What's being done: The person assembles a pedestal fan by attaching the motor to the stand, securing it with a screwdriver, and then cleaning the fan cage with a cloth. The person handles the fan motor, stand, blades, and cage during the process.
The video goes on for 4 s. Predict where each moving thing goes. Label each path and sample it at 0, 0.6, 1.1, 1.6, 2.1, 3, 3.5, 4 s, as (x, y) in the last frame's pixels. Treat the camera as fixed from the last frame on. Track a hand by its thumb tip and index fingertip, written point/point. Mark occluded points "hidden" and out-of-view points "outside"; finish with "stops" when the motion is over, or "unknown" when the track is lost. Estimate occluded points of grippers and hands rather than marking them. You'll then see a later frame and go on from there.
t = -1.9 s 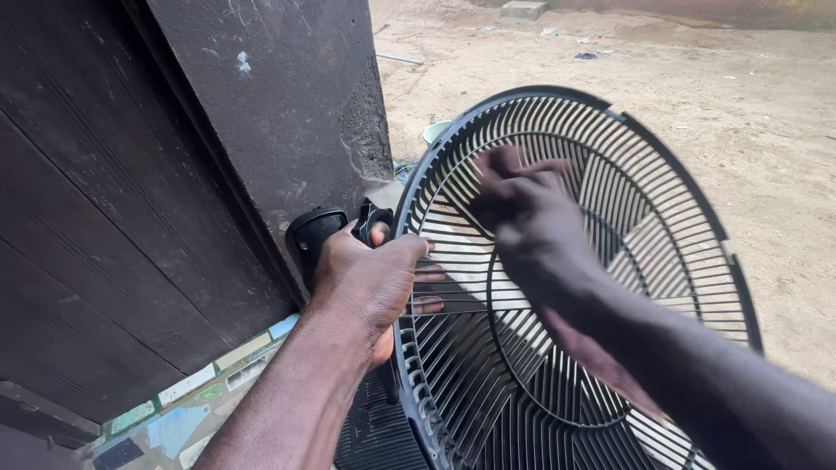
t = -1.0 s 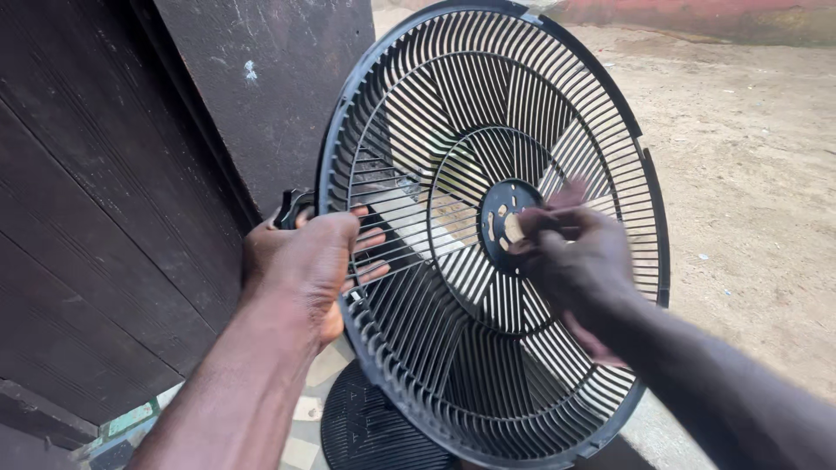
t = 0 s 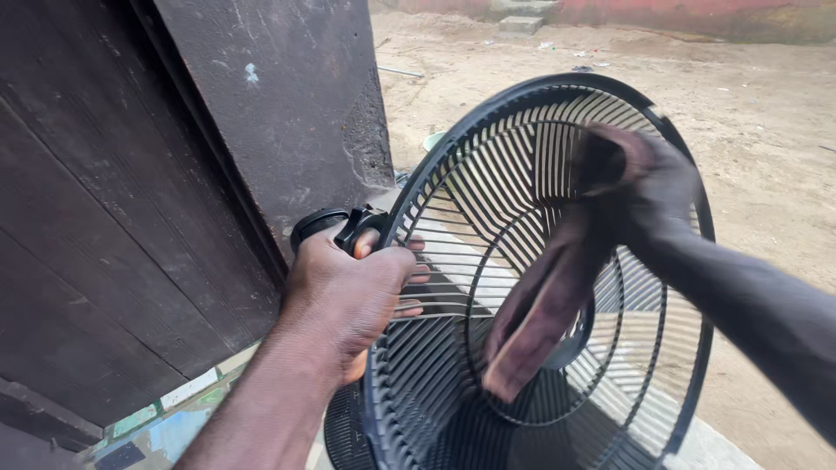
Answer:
black fan cage grille: (542, 294) (555, 279) (546, 223) (523, 235) (535, 203) (566, 217) (569, 202) (578, 244)
maroon cloth: (568, 255) (549, 412) (519, 421) (484, 404) (503, 409) (440, 429) (386, 385) (454, 262)
black plastic lock nut: (363, 228) (354, 190) (333, 167) (328, 192) (284, 183) (288, 172) (312, 144) (342, 168)
left hand: (413, 257)/(414, 255) (403, 228)/(392, 218) (394, 204)/(355, 180) (393, 228)/(351, 216) (368, 185)/(359, 185) (384, 177)/(374, 188) (376, 95)/(353, 147) (393, 149)/(379, 192)
right hand: (582, 177)/(596, 148) (542, 394)/(548, 414) (492, 431)/(486, 427) (452, 374)/(441, 363) (472, 426)/(441, 375) (406, 370)/(382, 339) (386, 359)/(388, 374) (432, 193)/(425, 201)

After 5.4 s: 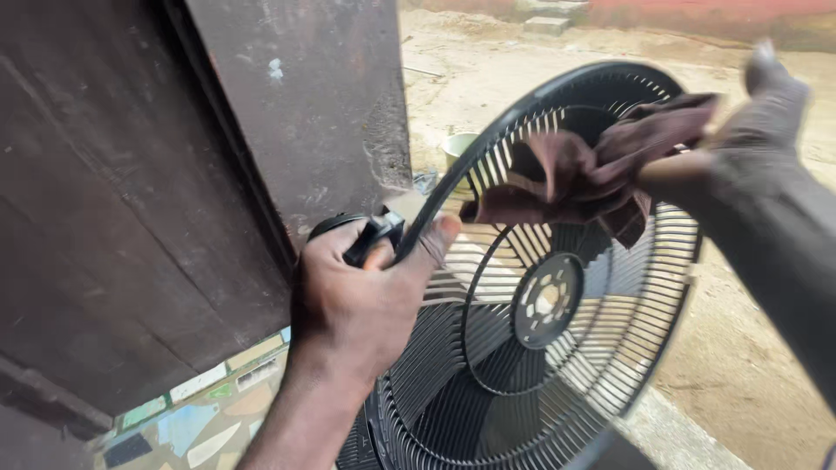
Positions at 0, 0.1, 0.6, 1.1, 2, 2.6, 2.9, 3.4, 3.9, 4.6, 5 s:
black fan cage grille: (536, 290) (526, 297) (561, 326) (532, 331) (566, 349) (470, 338) (506, 295) (568, 312) (557, 279) (556, 298) (600, 339)
maroon cloth: (594, 170) (589, 194) (570, 198) (494, 277) (542, 306) (504, 349) (475, 366) (572, 293) (525, 406) (580, 186) (616, 349)
black plastic lock nut: (375, 238) (399, 269) (433, 147) (412, 198) (435, 311) (451, 183) (406, 191) (457, 196) (413, 174) (464, 195) (546, 264)
left hand: (452, 226)/(433, 255) (473, 262)/(451, 280) (512, 128)/(442, 179) (473, 223)/(448, 225) (491, 345)/(469, 305) (510, 204)/(452, 217) (472, 214)/(437, 218) (509, 237)/(462, 209) (477, 196)/(458, 191) (530, 200)/(488, 182) (588, 260)/(555, 309)
right hand: (623, 77)/(584, 107) (636, 105)/(599, 134) (493, 221)/(509, 212) (549, 141)/(542, 136) (590, 131)/(576, 140) (466, 283)/(482, 247) (452, 308)/(438, 281) (580, 234)/(589, 203) (522, 362)/(506, 371) (631, 116)/(590, 124) (668, 201)/(665, 224)

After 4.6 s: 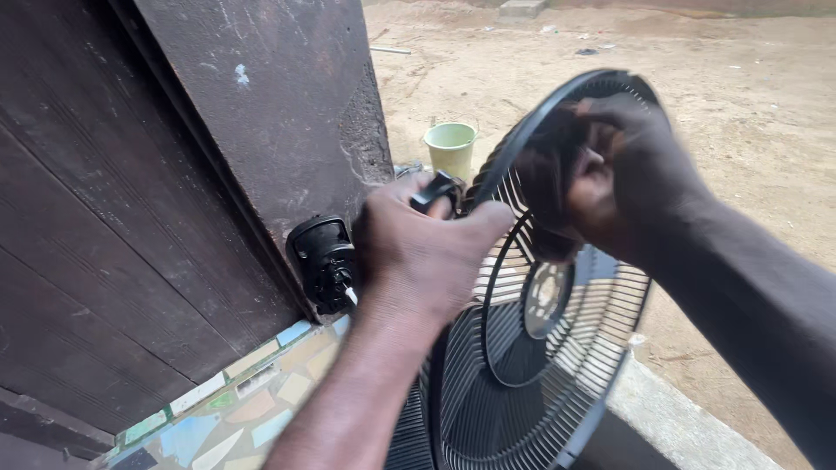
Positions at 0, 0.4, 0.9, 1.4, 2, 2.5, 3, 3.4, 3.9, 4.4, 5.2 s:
black fan cage grille: (538, 290) (586, 328) (638, 359) (596, 385) (479, 384) (479, 359) (457, 305) (470, 308) (468, 302) (475, 318) (486, 306)
maroon cloth: (559, 176) (605, 337) (775, 338) (773, 285) (541, 369) (537, 317) (430, 388) (558, 418) (550, 383) (526, 310) (579, 348)
black plastic lock nut: (439, 193) (528, 257) (443, 231) (519, 300) (453, 265) (465, 264) (340, 241) (347, 228) (327, 219) (339, 230) (355, 210)
left hand: (504, 195)/(463, 179) (568, 250)/(540, 301) (462, 232)/(459, 249) (552, 286)/(524, 343) (477, 265)/(477, 306) (505, 267)/(505, 297) (367, 225)/(377, 251) (372, 209)/(382, 247) (359, 192)/(371, 245) (369, 203)/(378, 251) (383, 187)/(392, 243)
right hand: (603, 104)/(566, 114) (647, 187)/(647, 210) (824, 254)/(765, 259) (795, 220)/(771, 234) (507, 289)/(500, 273) (541, 219)/(527, 235) (444, 430)/(440, 383) (543, 315)/(542, 322) (547, 350)/(545, 344) (520, 296)/(513, 286) (551, 274)/(545, 265)

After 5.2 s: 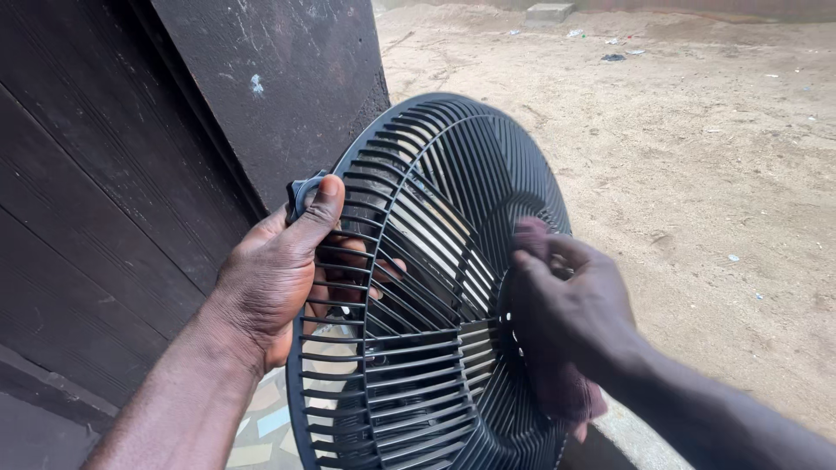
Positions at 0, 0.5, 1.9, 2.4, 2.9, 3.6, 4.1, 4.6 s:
black fan cage grille: (438, 294) (437, 309) (456, 326) (435, 318) (467, 274) (542, 312) (557, 302) (490, 344)
maroon cloth: (549, 339) (566, 370) (573, 251) (507, 184) (622, 418) (656, 466) (676, 464) (662, 418)
black plastic lock nut: (304, 196) (328, 207) (417, 218) (383, 196) (315, 141) (527, 233) (551, 245) (589, 348)
left hand: (329, 173)/(347, 229) (364, 183)/(374, 230) (455, 227)/(445, 259) (433, 195)/(430, 230) (354, 141)/(363, 193) (577, 257)/(546, 255) (596, 272)/(565, 271) (608, 381)/(580, 363)
right hand: (522, 264)/(520, 255) (554, 258)/(554, 291) (568, 187)/(563, 193) (523, 187)/(512, 160) (617, 388)/(603, 383) (668, 420)/(671, 420) (688, 446)/(696, 463) (583, 296)/(566, 319)

